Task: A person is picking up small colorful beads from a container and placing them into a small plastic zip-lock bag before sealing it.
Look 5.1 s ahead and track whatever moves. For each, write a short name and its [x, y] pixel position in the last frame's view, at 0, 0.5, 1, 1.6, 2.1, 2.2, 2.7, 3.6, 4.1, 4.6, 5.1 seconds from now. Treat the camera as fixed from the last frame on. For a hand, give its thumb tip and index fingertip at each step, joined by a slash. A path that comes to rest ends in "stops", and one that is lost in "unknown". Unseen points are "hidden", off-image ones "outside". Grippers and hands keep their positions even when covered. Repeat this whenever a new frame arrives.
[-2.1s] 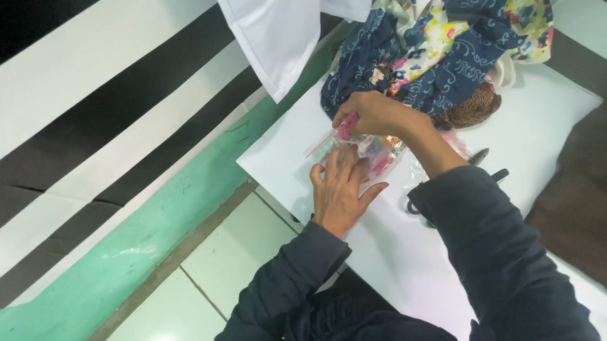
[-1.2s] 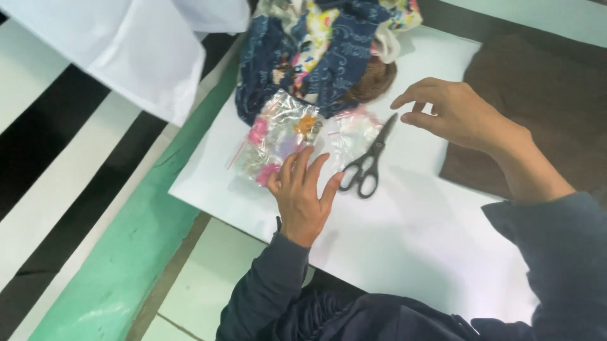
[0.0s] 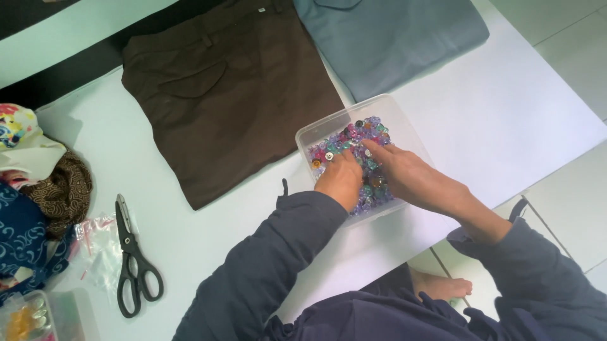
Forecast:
left hand: [358, 180]/[347, 163] [354, 188]/[350, 152] [341, 155]/[351, 133] [339, 160]/[354, 145] [361, 171]/[360, 168] [360, 173]/[358, 170] [347, 185]/[346, 176] [256, 239]/[262, 228] [355, 159]/[354, 157] [339, 159]/[342, 154] [255, 248]/[257, 233]
right hand: [399, 172]/[366, 142] [406, 178]/[377, 141] [403, 149]/[377, 120] [405, 168]/[376, 142] [387, 169]/[378, 164] [382, 171]/[376, 169] [362, 182]/[357, 171] [278, 238]/[274, 234] [373, 149]/[369, 144] [355, 150]/[355, 145] [276, 239]/[269, 234]

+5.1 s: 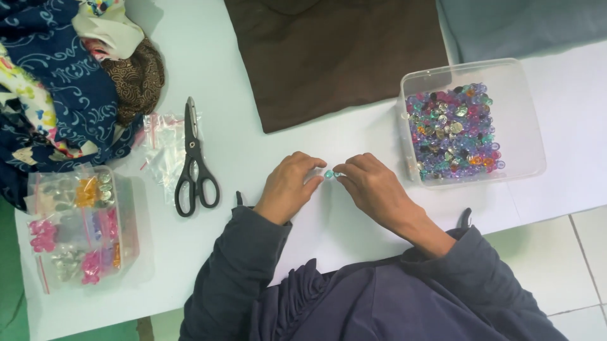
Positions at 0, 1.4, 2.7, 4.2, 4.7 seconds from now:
left hand: [319, 179]/[324, 165] [420, 119]/[420, 116] [338, 165]/[346, 153] [439, 136]/[443, 134] [346, 163]/[360, 155]
right hand: [343, 176]/[337, 169] [453, 123]/[444, 121] [358, 176]/[351, 166] [466, 139]/[464, 129] [370, 182]/[366, 168]

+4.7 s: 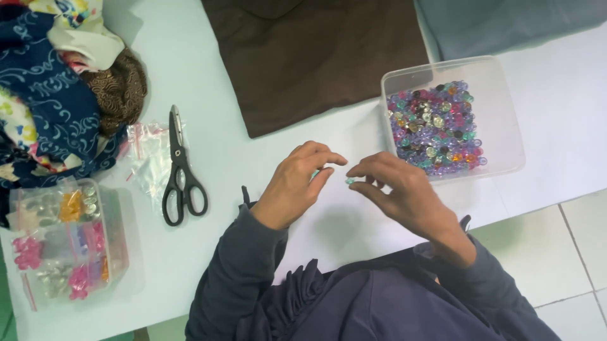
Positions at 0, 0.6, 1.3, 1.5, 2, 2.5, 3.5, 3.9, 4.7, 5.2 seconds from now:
left hand: [330, 171]/[344, 162] [312, 174]/[320, 156] [414, 155]/[417, 155] [408, 133]/[416, 130] [388, 138]/[406, 134] [311, 183]/[317, 162] [414, 153]/[417, 153] [419, 134]/[433, 131] [327, 186]/[327, 160] [399, 138]/[402, 139]
right hand: [356, 188]/[350, 174] [340, 188]/[332, 176] [441, 159]/[439, 159] [443, 133]/[440, 127] [420, 141]/[419, 132] [337, 165]/[332, 158] [448, 161]/[438, 159] [434, 133]/[438, 128] [338, 174]/[334, 167] [418, 138]/[418, 131]

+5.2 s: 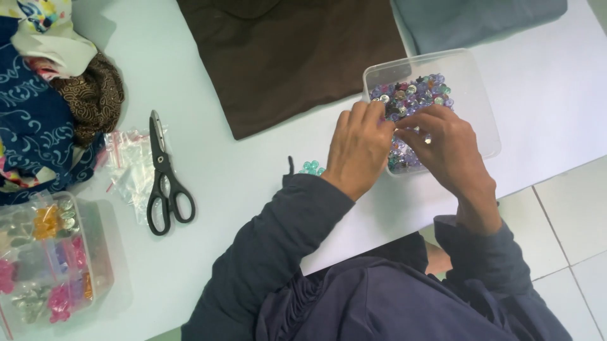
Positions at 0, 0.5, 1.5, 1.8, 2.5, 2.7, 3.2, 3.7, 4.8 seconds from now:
left hand: [383, 132]/[387, 133] [389, 144]/[384, 141] [308, 187]/[299, 158] [309, 188]/[301, 160] [309, 186]/[305, 163] [310, 186]/[305, 164] [307, 178]/[307, 154] [410, 147]/[420, 128] [393, 141]/[394, 140]
right hand: [402, 132]/[401, 125] [410, 146]/[402, 148] [327, 173]/[321, 163] [323, 179]/[316, 161] [321, 178]/[315, 160] [320, 177]/[315, 160] [325, 184]/[316, 166] [435, 128]/[430, 125] [423, 145]/[419, 145]

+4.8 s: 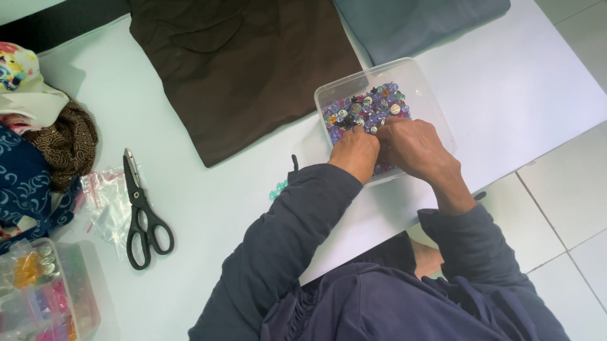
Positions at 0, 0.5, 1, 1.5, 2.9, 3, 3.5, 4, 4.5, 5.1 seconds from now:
left hand: [360, 151]/[361, 149] [355, 146]/[361, 144] [268, 202]/[268, 181] [285, 197]/[280, 177] [337, 167]/[351, 157] [307, 178]/[330, 173] [269, 212]/[266, 182] [283, 191]/[288, 165] [388, 159]/[387, 146] [382, 151]/[382, 147]
right hand: [385, 153]/[382, 153] [372, 141]/[373, 135] [287, 192]/[279, 186] [290, 201]/[282, 195] [364, 162]/[363, 154] [345, 176]/[340, 170] [283, 194]/[278, 191] [321, 187]/[314, 181] [411, 134]/[407, 130] [408, 142]/[414, 144]

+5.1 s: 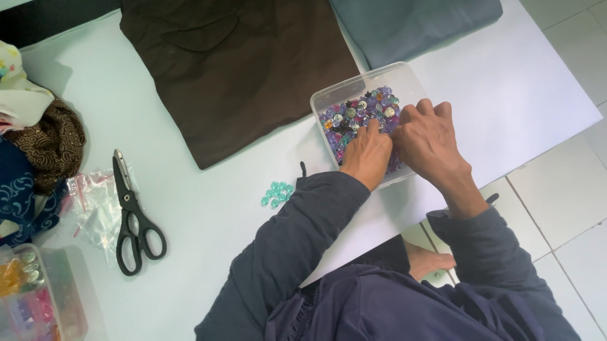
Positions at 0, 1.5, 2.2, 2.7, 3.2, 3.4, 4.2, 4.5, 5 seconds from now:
small empty zip bag: hidden hidden hidden [70, 214] [70, 212] [34, 216] [190, 217] [229, 223] [254, 235]
left hand: [376, 154]/[376, 150] [275, 210]/[269, 183] [182, 217]/[173, 202] [99, 251]/[92, 241] [104, 251]/[101, 243] [85, 256]/[80, 247] [193, 225]/[184, 231] [231, 225]/[220, 235] [264, 273]/[241, 207]
right hand: [402, 145]/[407, 147] [284, 198]/[278, 189] [214, 212]/[209, 207] [75, 200]/[64, 200] [72, 193]/[67, 192] [22, 194]/[23, 190] [214, 229]/[204, 224] [241, 222]/[231, 223] [256, 237]/[250, 240]

